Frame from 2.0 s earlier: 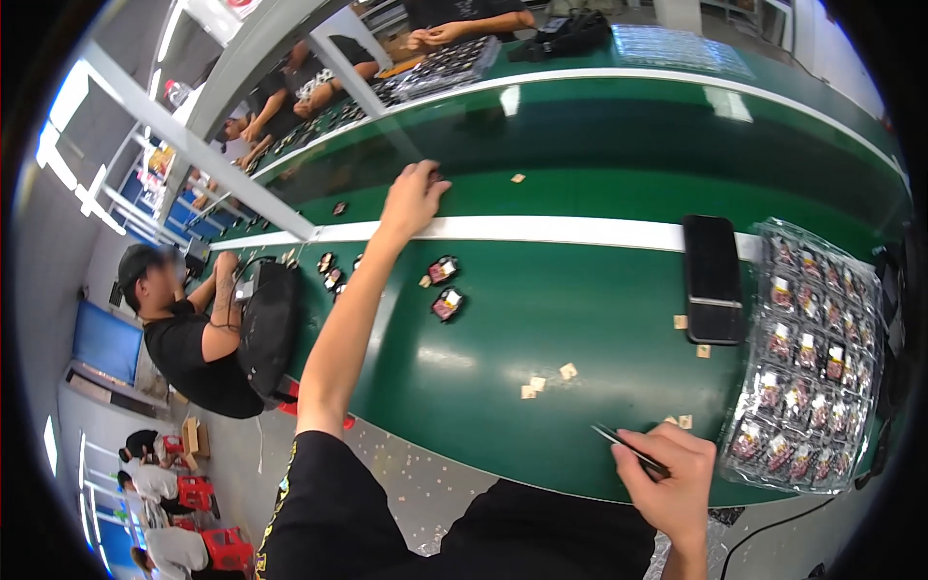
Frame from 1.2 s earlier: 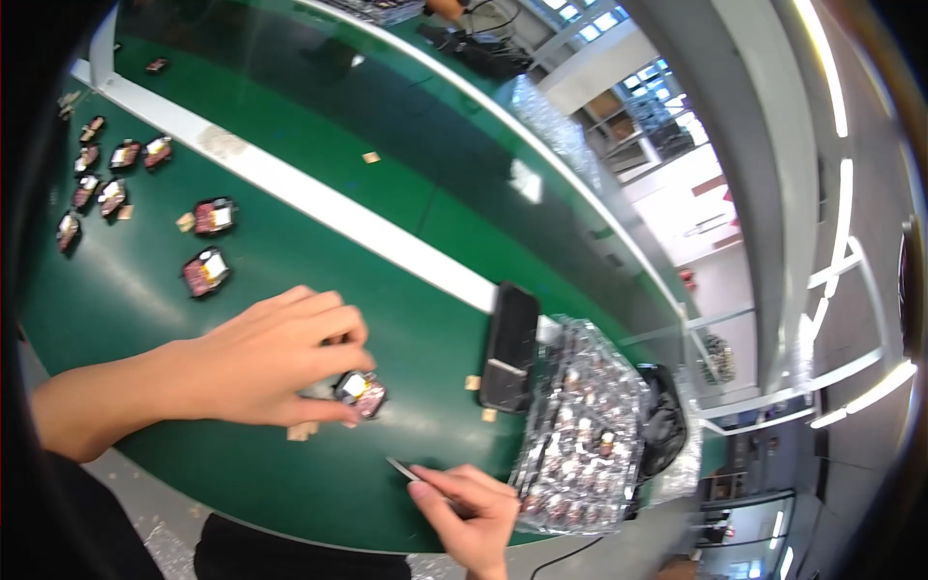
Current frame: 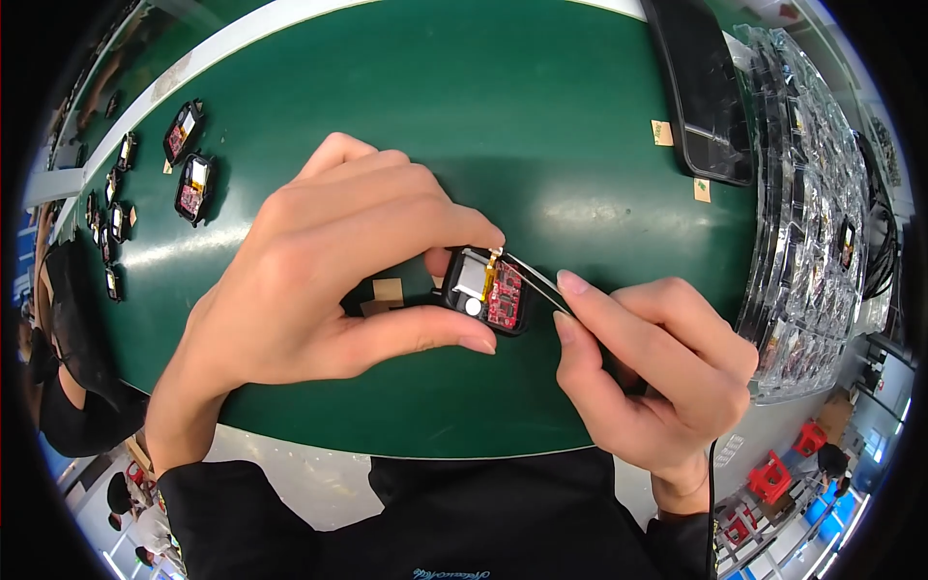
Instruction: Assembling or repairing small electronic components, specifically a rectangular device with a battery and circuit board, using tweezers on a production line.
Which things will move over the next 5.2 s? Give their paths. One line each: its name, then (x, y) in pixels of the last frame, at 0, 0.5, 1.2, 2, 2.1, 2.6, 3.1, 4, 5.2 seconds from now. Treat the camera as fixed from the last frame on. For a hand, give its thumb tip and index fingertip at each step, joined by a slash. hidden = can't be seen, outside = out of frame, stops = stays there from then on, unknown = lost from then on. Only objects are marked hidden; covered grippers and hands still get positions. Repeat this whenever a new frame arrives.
metal tweezers with black grip: (566, 306) (562, 317) (565, 322) (558, 326) (555, 322) (584, 395) (556, 368) (584, 361) (597, 334)
small black device with battery and red circuit board: (487, 290) (472, 309) (469, 315) (461, 312) (463, 307) (477, 286) (878, 205) (875, 212) hidden
left hand: (470, 360)/(477, 239) (440, 387)/(464, 259) (441, 387)/(451, 270) (436, 383)/(451, 265) (438, 374)/(451, 261) (458, 325)/(484, 243) (838, 197)/(848, 162) (212, 49)/(203, 17) (471, 364)/(503, 263)
right hand: (579, 320)/(567, 277) (575, 323)/(557, 291) (572, 326)/(555, 294) (568, 327)/(549, 296) (567, 322)/(546, 294) (577, 397)/(581, 377) (548, 382)/(538, 355) (565, 361)/(567, 330) (584, 327)/(574, 305)

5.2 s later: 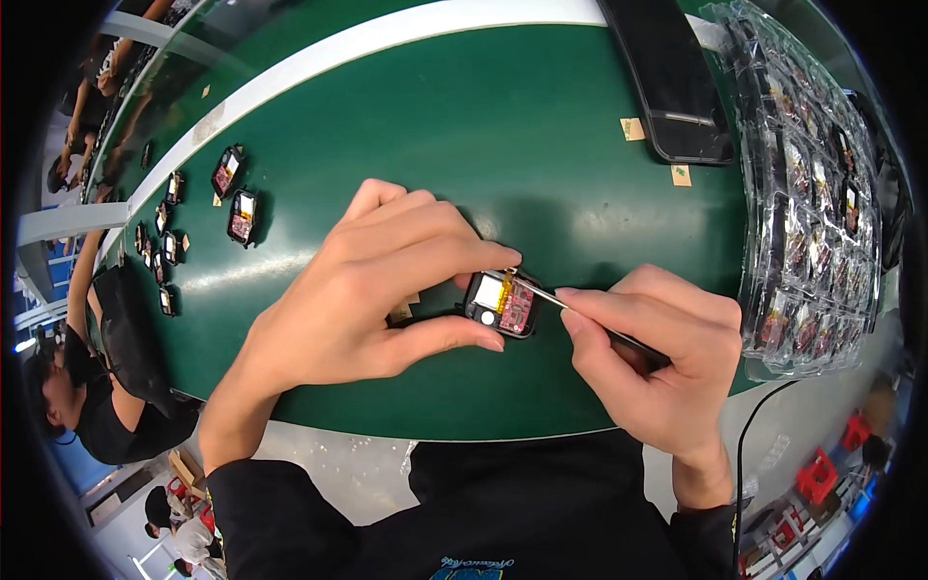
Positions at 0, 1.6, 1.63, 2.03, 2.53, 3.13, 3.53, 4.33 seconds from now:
metal tweezers with black grip: (592, 320) (575, 320) (575, 321) (577, 322) (579, 325) (580, 331) (576, 330) (562, 385)
small black device with battery and red circuit board: (502, 303) (487, 310) (486, 310) (486, 310) (484, 310) (483, 313) (486, 315) (460, 249)
left hand: (483, 354)/(502, 263) (465, 383)/(476, 267) (465, 384)/(477, 267) (465, 385)/(472, 269) (478, 390)/(472, 271) (473, 382)/(469, 270) (478, 383)/(470, 272) (443, 287)/(451, 206)
right hand: (582, 316)/(566, 294) (577, 318)/(558, 296) (577, 318)/(558, 296) (577, 322)/(558, 300) (580, 324)/(558, 300) (581, 322)/(561, 304) (581, 324)/(562, 306) (557, 393)/(556, 372)

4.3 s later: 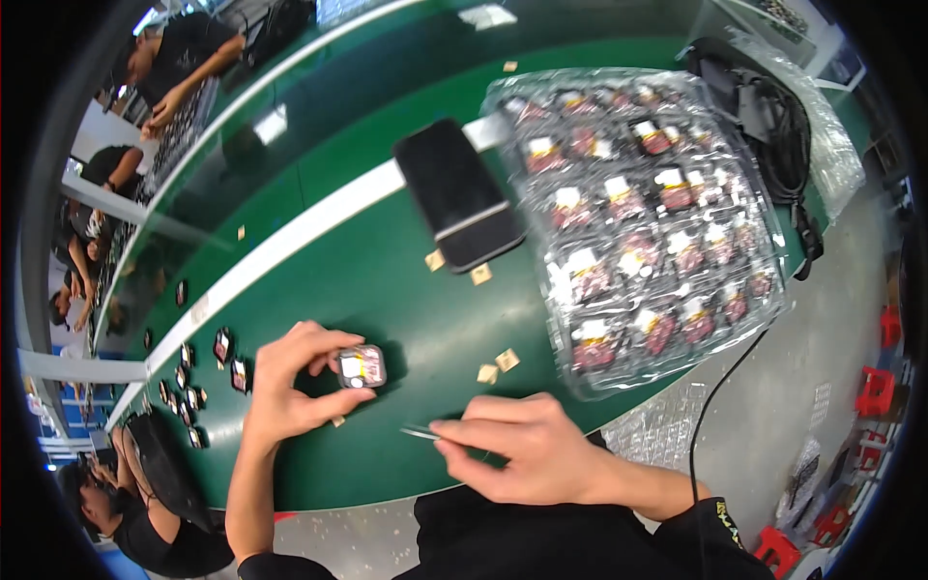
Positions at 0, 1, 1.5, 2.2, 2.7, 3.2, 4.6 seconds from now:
metal tweezers with black grip: (447, 439) (464, 434) (474, 417) (456, 406) (446, 395) (436, 393) (445, 404)
small black device with battery and red circuit board: (361, 367) (613, 136) stops
small black device with battery and red circuit board: hidden hidden (364, 343) (391, 398) (396, 404) (398, 401) (389, 410)
left hand: (366, 393)/(353, 341) (200, 279)/(191, 268) (392, 379)/(390, 339) (391, 432)/(386, 376) (395, 446)/(388, 375) (396, 446)/(380, 376) (388, 454)/(379, 387)
right hand: (448, 446)/(436, 431) (452, 440)/(442, 422) (462, 418)/(452, 399) (454, 406)/(434, 385) (446, 393)/(427, 382) stops

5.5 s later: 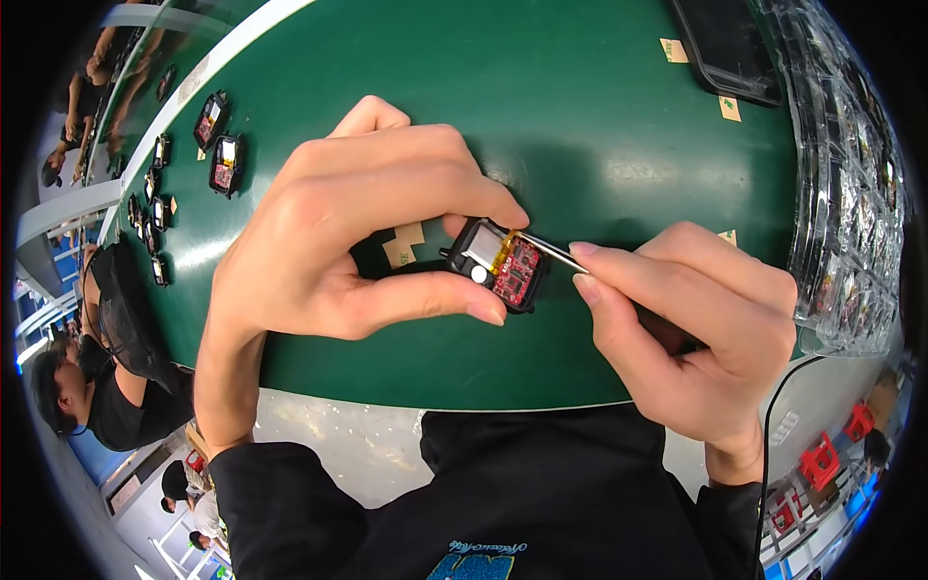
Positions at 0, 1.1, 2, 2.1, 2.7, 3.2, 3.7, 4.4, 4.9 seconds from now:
metal tweezers with black grip: (602, 278) (597, 274) (594, 279) (592, 275) (640, 311) (623, 301) (618, 300) (635, 317) (661, 293)
small black device with battery and red circuit board: (497, 264) (524, 253) (523, 251) (519, 251) (506, 227) hidden hidden hidden hidden
small black device with battery and red circuit board: hidden hidden hidden hidden hidden hidden hidden (245, 17) (470, 162)
left hand: (476, 337)/(487, 215) (506, 314)/(518, 197) (505, 310)/(519, 200) (498, 306)/(509, 201) (491, 259)/(506, 175) unknown
right hand: (609, 277)/(588, 244) (601, 282)/(594, 248) (602, 298)/(608, 264) (596, 301)/(603, 264) (624, 306)/(634, 271) (606, 305)/(609, 265) (604, 304)/(604, 264) (613, 314)/(617, 281) (639, 283)/(648, 246)

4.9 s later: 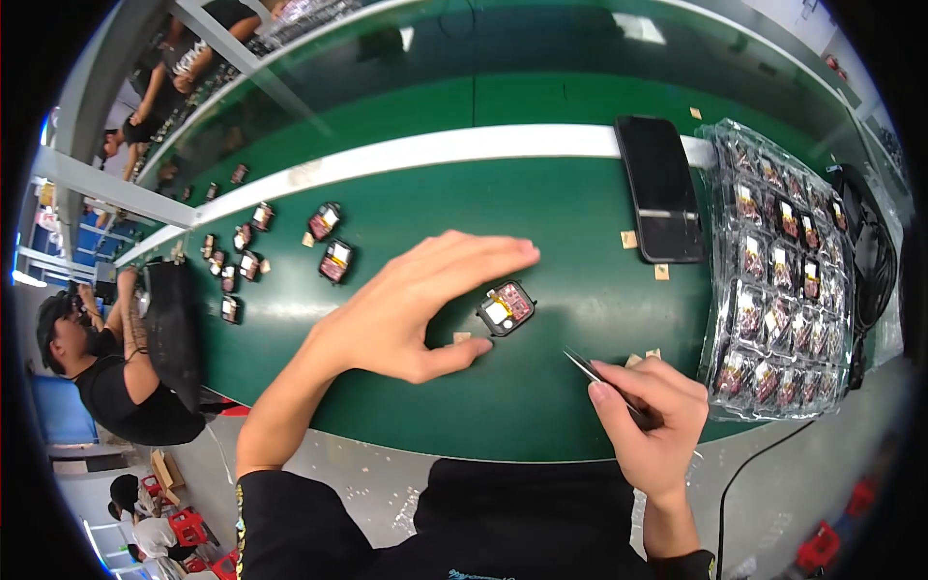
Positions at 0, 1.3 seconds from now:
metal tweezers with black grip: (609, 389) (572, 357)
small black device with battery and red circuit board: (506, 307) (517, 346)
left hand: (485, 346)/(531, 259) (498, 391)/(515, 313)
right hand: (596, 383)/(601, 361) (573, 359)/(564, 338)

